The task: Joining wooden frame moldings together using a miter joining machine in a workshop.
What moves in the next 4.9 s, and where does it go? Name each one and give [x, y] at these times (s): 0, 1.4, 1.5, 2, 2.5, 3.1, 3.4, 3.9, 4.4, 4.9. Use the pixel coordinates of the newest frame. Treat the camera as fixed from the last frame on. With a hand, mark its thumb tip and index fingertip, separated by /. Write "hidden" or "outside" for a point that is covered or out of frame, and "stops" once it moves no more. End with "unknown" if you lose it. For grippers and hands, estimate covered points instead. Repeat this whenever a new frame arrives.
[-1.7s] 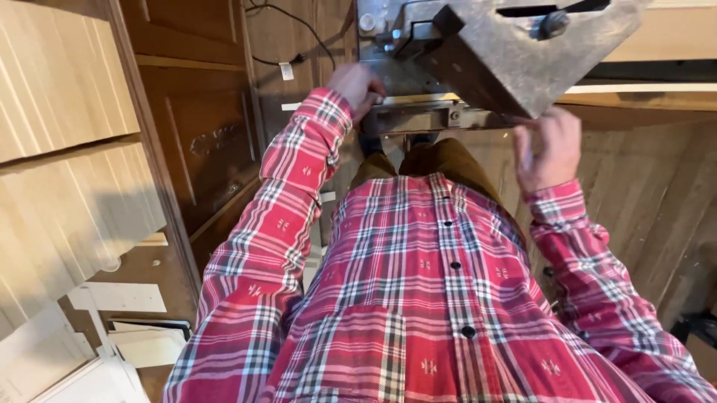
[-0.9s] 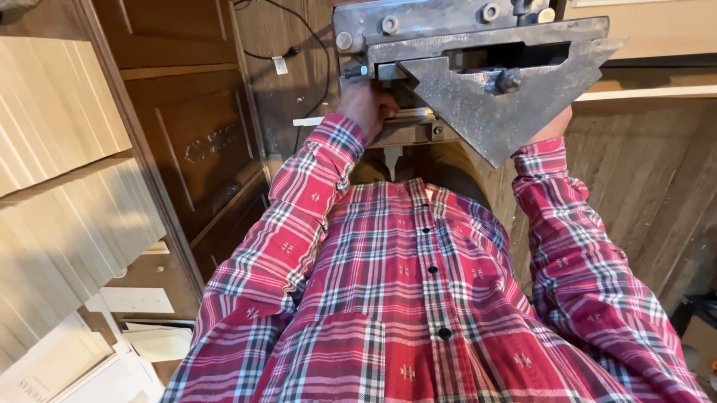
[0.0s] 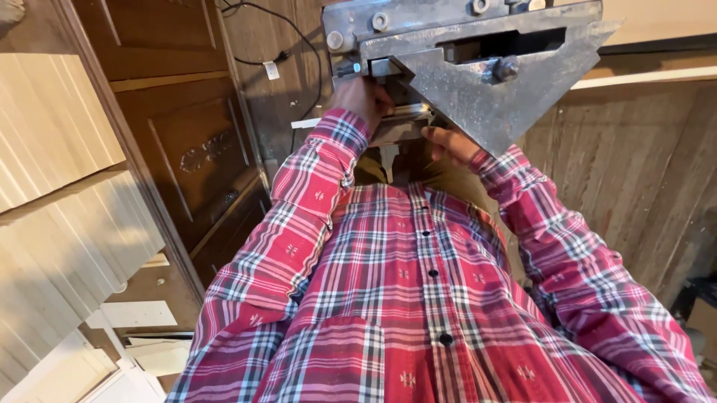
left hand: [386, 105]/[389, 104] [386, 106]/[381, 101] [384, 109]/[379, 105] [385, 108]/[381, 102] [381, 103]/[377, 99] [383, 105]/[379, 98] [382, 103]/[374, 99] [383, 101]/[374, 98] [381, 102]/[369, 100] [382, 99]/[371, 90]
right hand: [422, 129]/[439, 154] [433, 126]/[451, 138] [436, 126]/[453, 134] [452, 127]/[460, 124] [511, 117]/[518, 119] [522, 59]/[531, 54] [526, 60]/[533, 57] [518, 89]/[522, 89] [529, 71]/[529, 74] [531, 70]/[528, 77]

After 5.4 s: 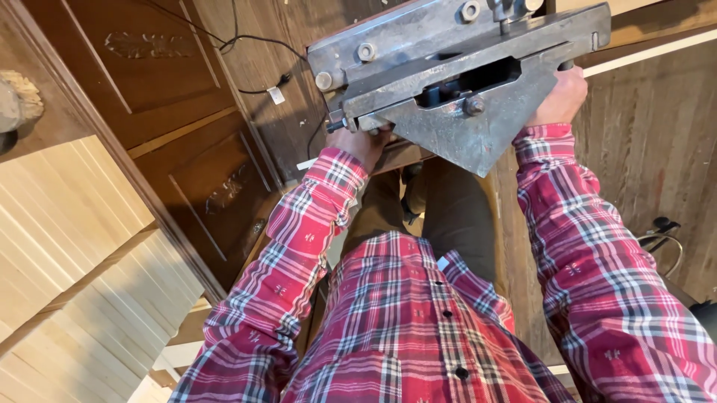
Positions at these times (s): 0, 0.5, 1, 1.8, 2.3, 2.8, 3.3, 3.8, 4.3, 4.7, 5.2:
right hand: [530, 73]/[533, 78] [529, 73]/[530, 76] [518, 71]/[524, 80] [514, 77]/[523, 79] [516, 96]/[525, 88] [508, 74]/[522, 75] [521, 70]/[529, 70] [517, 71]/[526, 73] [553, 96]/[560, 100] [527, 110]/[541, 91] [530, 105]/[539, 90]

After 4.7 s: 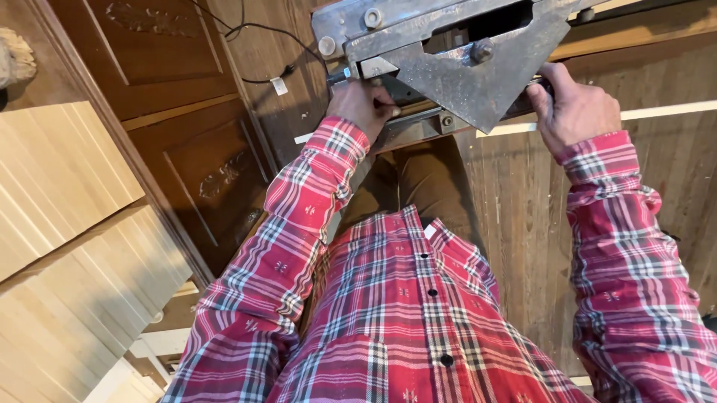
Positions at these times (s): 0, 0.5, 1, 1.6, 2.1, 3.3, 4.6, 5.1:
right hand: [528, 88]/[544, 70] [531, 83]/[541, 68] [529, 82]/[541, 69] [531, 79]/[544, 68] [531, 79]/[541, 70] [531, 78]/[542, 69] [533, 76]/[543, 70] [537, 76]/[549, 63]

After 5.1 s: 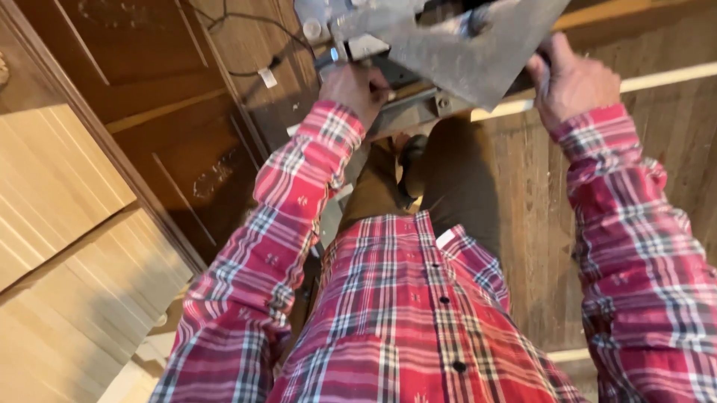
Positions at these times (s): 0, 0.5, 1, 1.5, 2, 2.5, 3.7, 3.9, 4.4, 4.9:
short mitered wooden molding piece: [399, 93] [369, 101] [350, 110] [315, 205] [358, 225] [413, 222] [506, 177] [511, 167] [530, 162] [596, 65]
long thin wooden molding strip: [632, 84] [632, 84] [632, 84] [643, 79] [690, 113] [675, 109] outside stops
left hand: [387, 92]/[384, 88] [353, 104]/[348, 105] [346, 111]/[341, 107] [313, 192]/[318, 191] [352, 214]/[358, 213] [411, 212]/[414, 209] [498, 150]/[505, 156] [516, 159]/[511, 158] [594, 156]/[584, 152] [616, 98]/[608, 77]
right hand: [531, 57]/[544, 44] [540, 68]/[545, 56] [528, 74]/[532, 60] [527, 89]/[546, 69] [551, 125]/[568, 110] [540, 116]/[551, 80] [556, 146]/[542, 113] [558, 136]/[544, 129] [616, 156]/[598, 141] [674, 44]/[660, 41]

